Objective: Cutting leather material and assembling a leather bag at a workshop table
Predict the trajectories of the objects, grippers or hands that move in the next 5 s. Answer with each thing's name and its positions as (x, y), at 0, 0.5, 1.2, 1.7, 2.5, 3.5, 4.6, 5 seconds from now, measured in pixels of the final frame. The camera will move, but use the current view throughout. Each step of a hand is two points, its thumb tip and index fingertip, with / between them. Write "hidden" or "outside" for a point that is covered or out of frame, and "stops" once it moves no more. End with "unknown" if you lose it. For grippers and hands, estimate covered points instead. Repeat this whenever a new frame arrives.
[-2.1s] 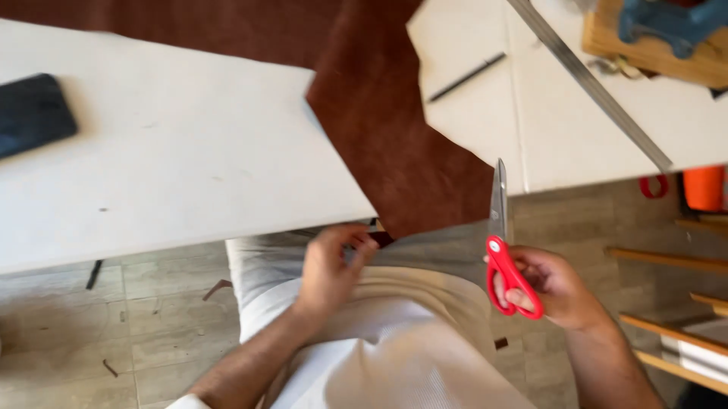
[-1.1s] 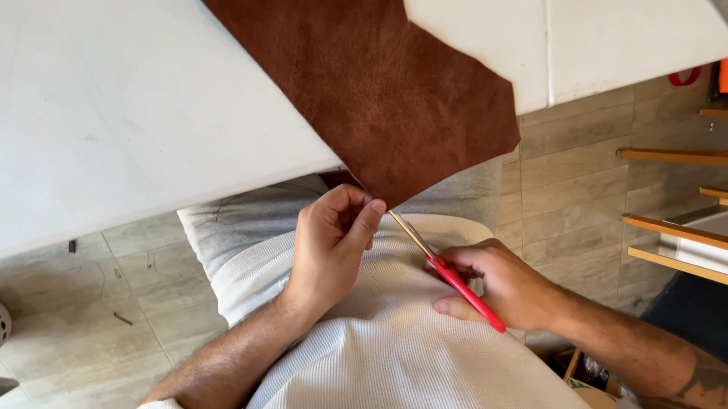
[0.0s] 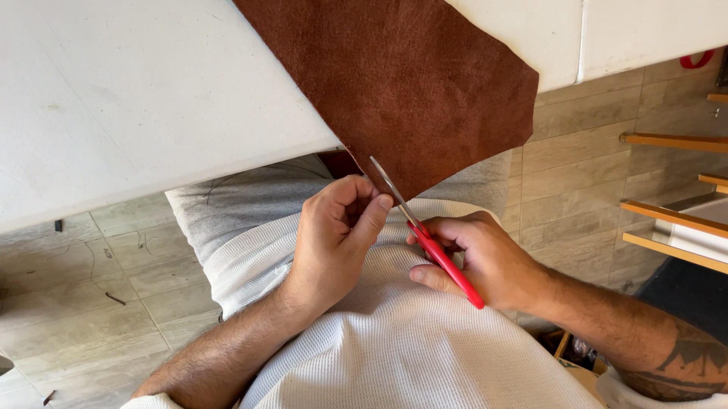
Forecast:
red-handled scissors: (422, 233) (422, 236) (424, 241) (424, 243) (415, 236) (417, 244) (411, 242) (410, 246)
large brown leather sheet: (396, 82) (399, 88) (398, 91) (395, 88) (390, 85) (384, 84) stops
left hand: (385, 196)/(379, 214) (388, 197)/(380, 217) (382, 196)/(376, 213) (376, 189)/(373, 205) (376, 195)/(370, 211) (376, 197)/(371, 219) (374, 196)/(364, 218) (372, 196)/(363, 220)
right hand: (407, 276)/(419, 251) (409, 275)/(415, 249) (412, 276)/(417, 256) (414, 278)/(420, 259) (405, 279)/(410, 254) (406, 280)/(415, 265) (398, 282)/(408, 264) (398, 282)/(408, 268)

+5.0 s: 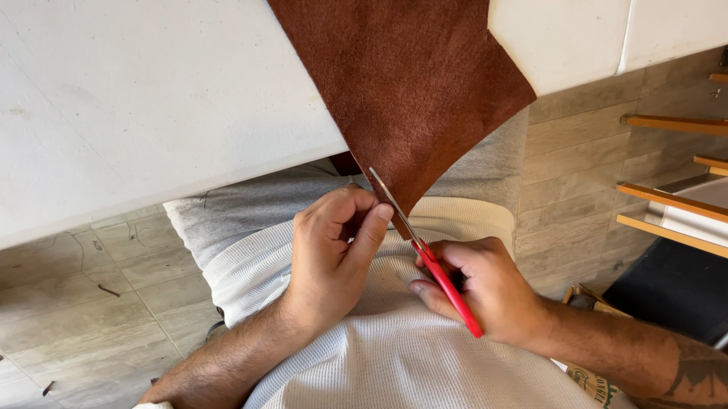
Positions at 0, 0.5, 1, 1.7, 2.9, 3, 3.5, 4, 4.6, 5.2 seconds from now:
red-handled scissors: (422, 250) (422, 251) (419, 243) (420, 244) (413, 239) (413, 239) (414, 240) (405, 231) (399, 231) (394, 224)
large brown leather sheet: (400, 86) (394, 74) (395, 66) (393, 62) (397, 61) (398, 61) (390, 41) (380, 21) (374, 19) (374, 24)
thin brown leather strip: (399, 224) (393, 221) (399, 222) (398, 221) (384, 207) (385, 207) (377, 189) (374, 194) (370, 194) (371, 200)
left hand: (386, 204)/(376, 229) (377, 198)/(370, 224) (383, 198)/(378, 221) (383, 199)/(376, 222) (376, 190)/(371, 216) (377, 191)/(373, 217) (364, 176)/(356, 207) (365, 179)/(362, 205) (360, 178)/(359, 206) (365, 187)/(361, 211)
right hand: (411, 289)/(421, 273) (410, 290)/(421, 274) (407, 288)/(414, 267) (406, 284)/(419, 275) (398, 280)/(413, 268) (399, 280)/(413, 269) (398, 282)/(412, 270) (388, 277)/(398, 259) (384, 272)/(397, 261) (378, 266)/(393, 254)

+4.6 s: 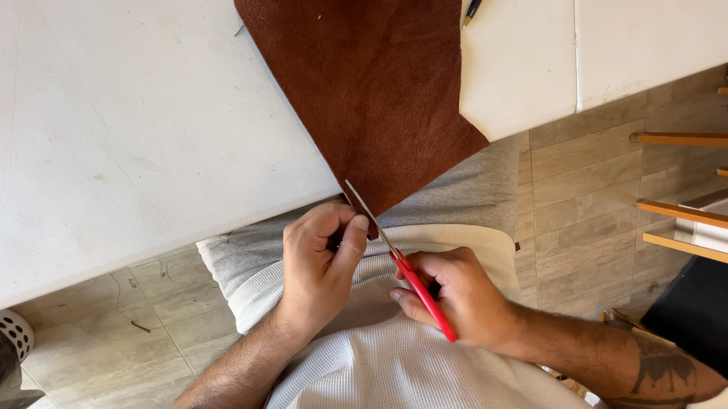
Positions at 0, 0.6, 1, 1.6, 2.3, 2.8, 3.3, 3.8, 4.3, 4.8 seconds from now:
red-handled scissors: (399, 259) (394, 253) (395, 255) (392, 252) (391, 244) (391, 224) (434, 186) (419, 42) (417, 34) (417, 34)
large brown leather sheet: (366, 89) (366, 92) (366, 94) (364, 95) (363, 81) (351, 79) outside stops
thin brown leather strip: (371, 228) (372, 233) (368, 228) (368, 230) (360, 234) (344, 248) (327, 250) (118, 194) (174, 99) (333, 197)
left hand: (361, 215)/(362, 239) (365, 223)/(364, 243) (356, 214)/(349, 246) (357, 214)/(355, 246) (353, 222)/(352, 253) (339, 228)/(339, 263) (316, 238)/(327, 269) (77, 183)/(119, 255) (196, 107)/(197, 172) (323, 168)/(326, 183)
right hand: (390, 297)/(402, 287) (384, 292)/(398, 281) (386, 293)/(399, 284) (381, 295)/(393, 280) (388, 291)/(394, 272) (411, 261)/(408, 233) (427, 229)/(428, 173) (453, 99)/(447, 37) (350, 213)/(345, 197) (339, 217)/(334, 203)

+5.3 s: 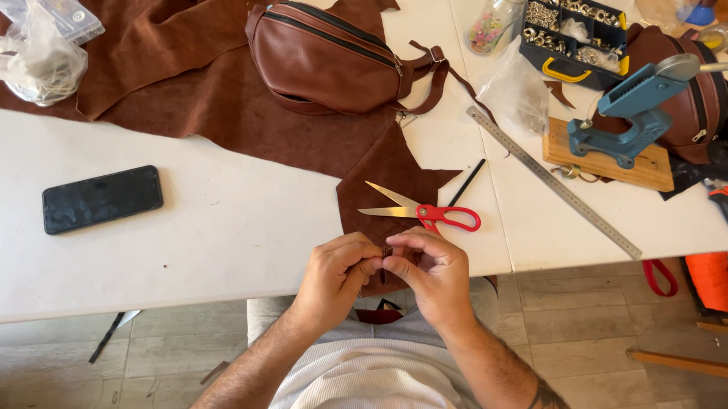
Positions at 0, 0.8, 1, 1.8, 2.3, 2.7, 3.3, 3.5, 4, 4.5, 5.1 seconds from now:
thin brown leather strip: (383, 259) (386, 260) (385, 256) (453, 200) (461, 201) (456, 204) (394, 205) (395, 205) (379, 198) (360, 168) (355, 172)
brown leather zippered waist bag: (326, 59) (326, 59) (326, 59) (336, 42) (335, 49) (316, 206) (291, 236) (290, 231) stops
left hand: (383, 254)/(384, 264) (388, 275)/(384, 282) (381, 269)/(382, 276) (382, 89)/(384, 60) (347, 53)/(328, 55) (315, 179)/(297, 184) (339, 174)/(335, 169) (340, 172)/(339, 162) (341, 174)/(349, 165) (338, 173)/(348, 163) (346, 175)/(354, 160)
right hand: (379, 258)/(387, 248) (401, 240)/(405, 238) (404, 242)/(406, 243) (459, 203)/(457, 205) (464, 206)/(466, 210) (453, 213)/(455, 219) (391, 219)/(392, 183) (389, 211)/(385, 199) (384, 199)/(385, 191) (363, 172)/(358, 162) (355, 174)/(350, 165)

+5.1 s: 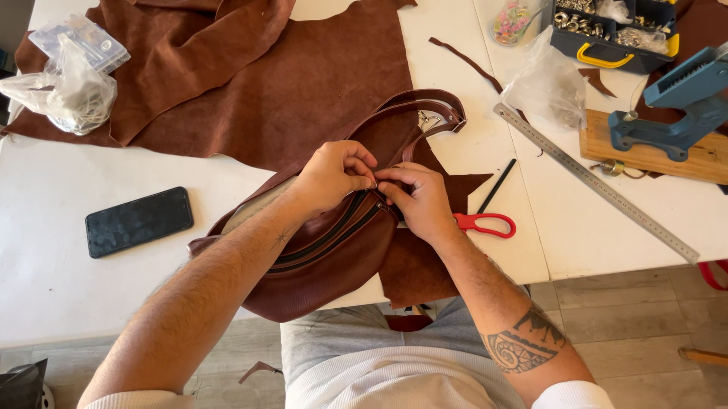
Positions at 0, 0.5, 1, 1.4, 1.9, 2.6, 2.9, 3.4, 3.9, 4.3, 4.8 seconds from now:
thin brown leather strip: (379, 182) (378, 184) (377, 184) (376, 184) (376, 180) (373, 175) (368, 175) (367, 180) (366, 180) (351, 178) (381, 175)
left hand: (370, 184)/(378, 168) (369, 184)/(374, 166) (368, 184)/(371, 169) (369, 183)/(372, 172) (364, 180)/(369, 171) (354, 182)/(356, 170) (357, 181)/(360, 173) (353, 178)/(351, 173) (354, 184)/(352, 178) (333, 175)/(332, 171) (350, 177)/(353, 172)
right hand: (379, 184)/(374, 175) (377, 186)/(376, 179) (376, 185)/(375, 182) (373, 188)/(377, 175) (371, 187)/(378, 174) (363, 187)/(368, 181) (361, 187)/(368, 185) (364, 188)/(363, 176) (360, 189)/(361, 179) (359, 185)/(364, 175) (395, 176)/(395, 165)

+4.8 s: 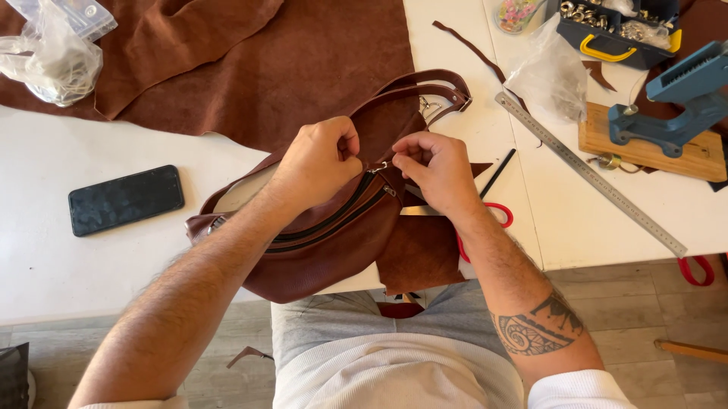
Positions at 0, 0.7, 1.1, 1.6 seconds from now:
thin brown leather strip: (380, 160) (393, 163) (407, 163) (403, 168)
left hand: (349, 161)/(353, 155) (363, 161)/(364, 155) (400, 153)/(401, 147) (388, 169)/(400, 158)
right hand: (395, 162)/(395, 151) (417, 158)/(414, 151) (404, 174)/(406, 160) (415, 173)/(412, 166)

